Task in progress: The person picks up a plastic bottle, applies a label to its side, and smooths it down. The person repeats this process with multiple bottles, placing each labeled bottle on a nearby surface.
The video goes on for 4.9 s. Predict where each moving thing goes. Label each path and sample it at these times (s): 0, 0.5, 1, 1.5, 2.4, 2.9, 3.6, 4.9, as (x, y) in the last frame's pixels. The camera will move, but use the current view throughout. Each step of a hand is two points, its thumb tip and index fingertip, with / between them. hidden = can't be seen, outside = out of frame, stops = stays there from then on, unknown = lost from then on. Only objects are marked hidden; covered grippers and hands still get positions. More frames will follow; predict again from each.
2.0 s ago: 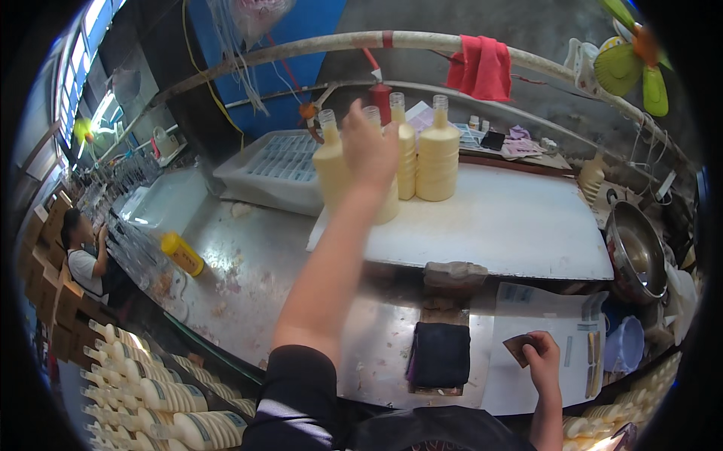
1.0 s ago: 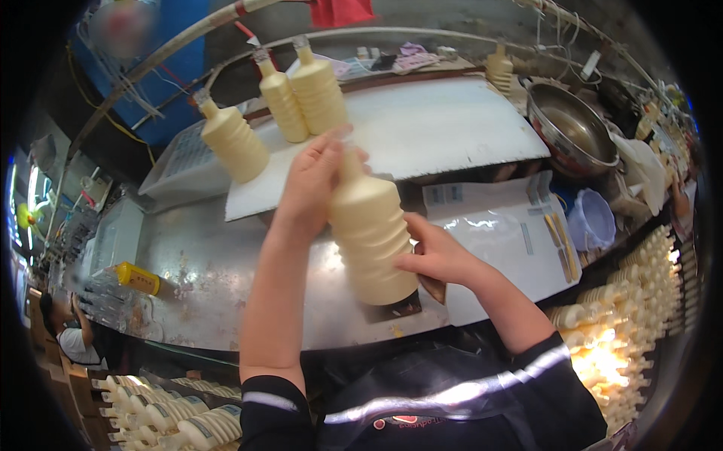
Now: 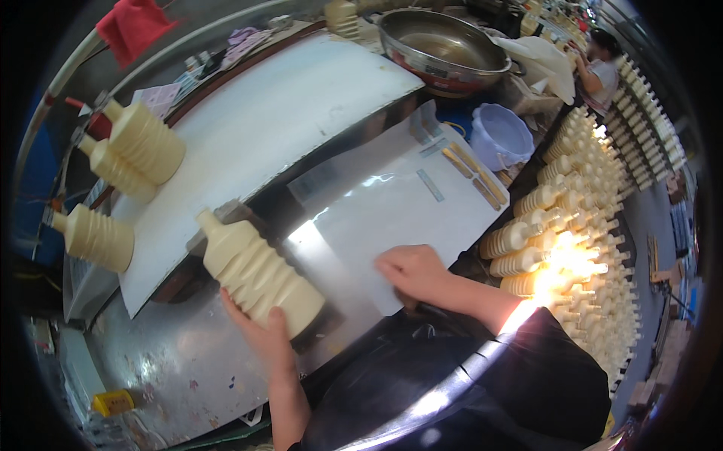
brown scraper card: (404, 300) (440, 280) (467, 263) (486, 250) (477, 275) (370, 350) (301, 267) (292, 275)
gold label strip: hidden hidden hidden hidden (448, 237) (371, 244) (235, 252) (234, 257)
left hand: (274, 310)/(223, 288) (271, 310)/(222, 288) (276, 304)/(225, 283) (261, 309)/(220, 287) (330, 306)/(312, 296) (292, 298)/(284, 294) (225, 271)/(228, 275) (219, 272)/(219, 276)
right hand: (383, 267)/(380, 263) (450, 207)/(445, 196) (505, 214)/(498, 201) (492, 218)/(488, 204) (456, 248)/(448, 245) (328, 305)/(293, 282) (253, 237)/(263, 242) (250, 239)/(260, 243)

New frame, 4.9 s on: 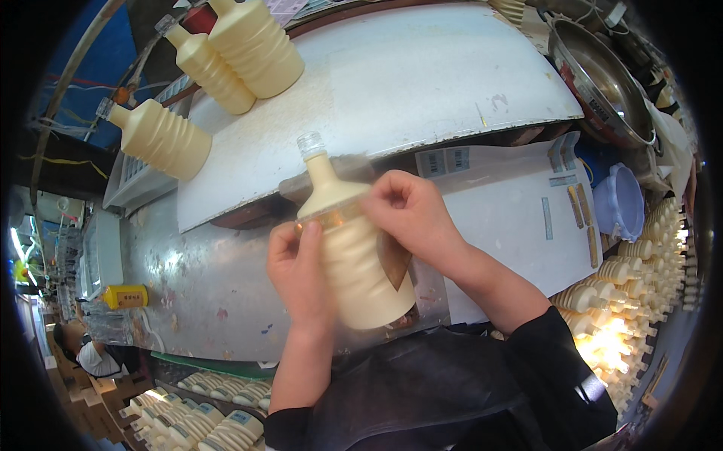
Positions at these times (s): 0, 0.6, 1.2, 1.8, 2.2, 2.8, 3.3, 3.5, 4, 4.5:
brown scraper card: (394, 259) (393, 256) (404, 243) (400, 244) (400, 245) (405, 244) (401, 246) stops
right hand: (363, 201)/(371, 209) (363, 193)/(370, 196) (362, 193)/(359, 184) (358, 190)/(358, 179) (359, 190)/(357, 180) (366, 184)/(353, 180) (354, 194)/(353, 180) (354, 193)/(352, 179) (351, 206)/(359, 180) (353, 192)/(358, 180)

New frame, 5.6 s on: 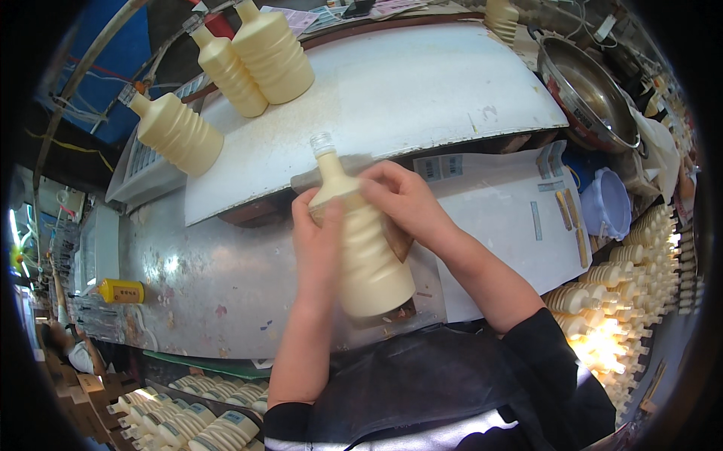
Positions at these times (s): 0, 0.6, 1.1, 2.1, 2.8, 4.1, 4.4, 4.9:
cream ribbed plastic bottle: (364, 244) (364, 244) (363, 243) (357, 248) (357, 246) (359, 246) (357, 247) (354, 227)
brown scraper card: (398, 240) (399, 240) (398, 180) (390, 245) (395, 245) (391, 247) (404, 179) (399, 186)
left hand: (330, 197)/(323, 192) (330, 197)/(323, 191) (314, 197)/(325, 191) (317, 199)/(328, 193) (323, 202)/(329, 194) (319, 201)/(323, 192) (319, 207)/(321, 197) (305, 215)/(318, 203)
right hand: (362, 187)/(360, 185) (362, 186)/(361, 186) (399, 161)/(390, 151) (351, 200)/(366, 181) (354, 201)/(371, 182) (353, 198)/(373, 182) (412, 161)/(405, 159) (339, 256)/(315, 245)

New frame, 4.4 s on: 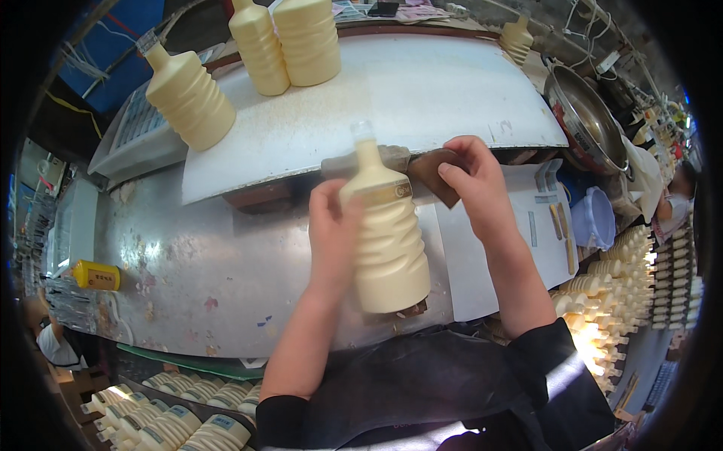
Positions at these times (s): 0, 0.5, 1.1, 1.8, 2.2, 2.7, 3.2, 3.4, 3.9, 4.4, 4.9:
cream ribbed plastic bottle: (384, 239) (382, 219) (386, 237) (383, 236) (378, 241) (380, 237) (385, 239) stops
brown scraper card: (435, 176) (431, 182) (426, 190) (422, 261) (418, 261) (431, 243) (428, 247) (429, 247) (431, 239) stops
gold label strip: (382, 195) (380, 196) (380, 196) (380, 196) (374, 195) (366, 201) (363, 198) (368, 197) stops
left hand: (344, 196)/(343, 186) (325, 203)/(339, 192) (349, 212)/(340, 190) (337, 194)/(340, 177) (343, 195)/(337, 181) (366, 216)/(333, 186) (374, 213)/(337, 183) (354, 198)/(339, 179) (355, 203)/(336, 180) stops
right hand: (444, 160)/(438, 157) (374, 246)/(352, 232) (433, 166)/(422, 165) (384, 214)/(396, 185) (380, 197)/(391, 188) (410, 182)/(398, 179) (395, 193)/(393, 178) (395, 195)/(392, 177) (406, 186)/(400, 177) stops

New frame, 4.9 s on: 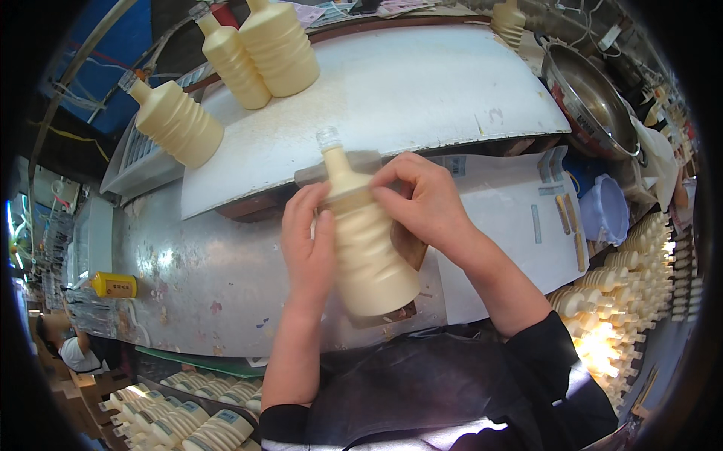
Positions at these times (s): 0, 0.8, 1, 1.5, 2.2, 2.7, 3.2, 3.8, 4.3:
brown scraper card: (409, 245) (418, 247) (413, 253) (410, 243) (447, 227) (538, 177) (584, 148) (412, 244) (410, 246)
gold label strip: (349, 201) (370, 193) (372, 193) (376, 186) (364, 187) hidden hidden (356, 200) (349, 203)
left hand: (328, 214)/(326, 187) (353, 203)/(351, 181) (357, 201)/(357, 179) (364, 196)/(360, 183) (324, 215)/(305, 186) (350, 243)/(303, 200) (357, 238)/(315, 196) (319, 199)/(325, 192) (317, 204)/(327, 190)
right hand: (381, 191)/(377, 185) (384, 196)/(383, 182) (387, 200)/(386, 186) (385, 182)/(387, 173) (405, 157)/(407, 152) (598, 124)/(603, 129) (563, 95)/(566, 99) (379, 188)/(384, 193) (372, 185)/(376, 182)

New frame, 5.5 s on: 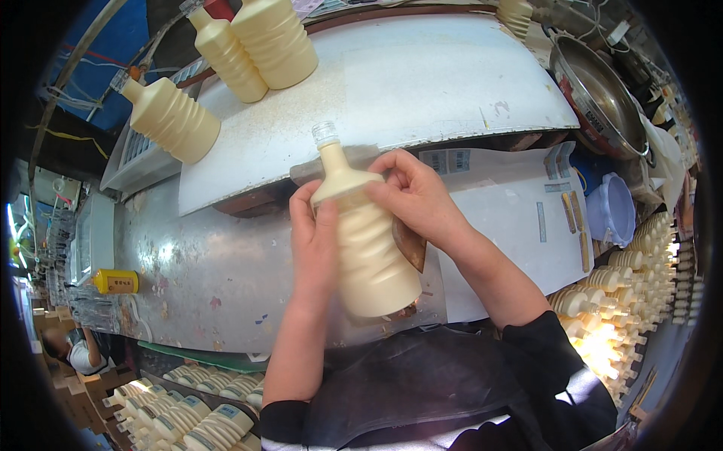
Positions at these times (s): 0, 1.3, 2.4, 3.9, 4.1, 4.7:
brown scraper card: (409, 244) (419, 240) (412, 202) (392, 243) (389, 244) (404, 237)
gold label strip: (349, 198) (354, 197) (353, 196) (334, 203) (346, 200) (346, 199)
left hand: (324, 198)/(322, 184) (336, 198)/(324, 182) (326, 198)/(324, 182) (309, 198)/(320, 181) (320, 193)/(327, 184) (318, 194)/(326, 183)
right hand: (367, 187)/(372, 178) (371, 179)/(371, 175) (399, 164)/(394, 152) (344, 195)/(368, 170) (341, 195)/(369, 169) (360, 184)/(365, 172)

